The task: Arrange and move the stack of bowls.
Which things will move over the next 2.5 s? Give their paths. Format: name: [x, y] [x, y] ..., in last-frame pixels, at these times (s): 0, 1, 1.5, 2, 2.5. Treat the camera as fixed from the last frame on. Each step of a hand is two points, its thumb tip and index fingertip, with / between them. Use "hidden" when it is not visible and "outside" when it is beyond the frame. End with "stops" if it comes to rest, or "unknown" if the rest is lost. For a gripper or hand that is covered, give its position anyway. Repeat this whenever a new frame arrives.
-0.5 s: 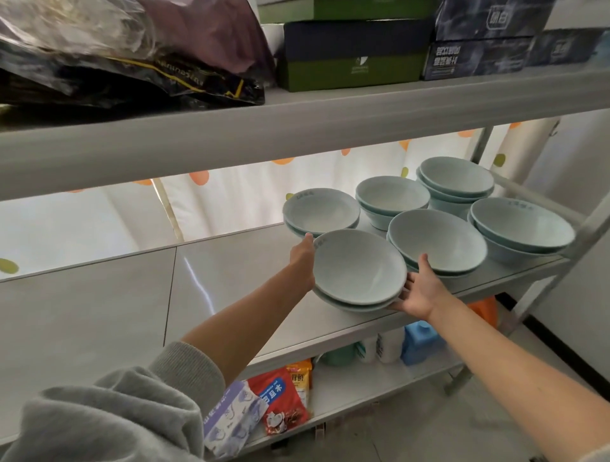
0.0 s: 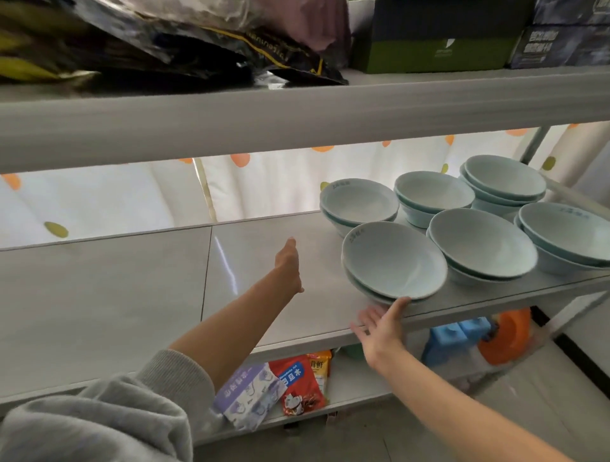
stack of pale green bowls: hidden outside outside outside [163, 287]
left hand: [296, 239]/[295, 254] outside outside outside [116, 308]/[122, 300]
right hand: [403, 293]/[376, 300] outside outside outside [226, 254]/[206, 274]

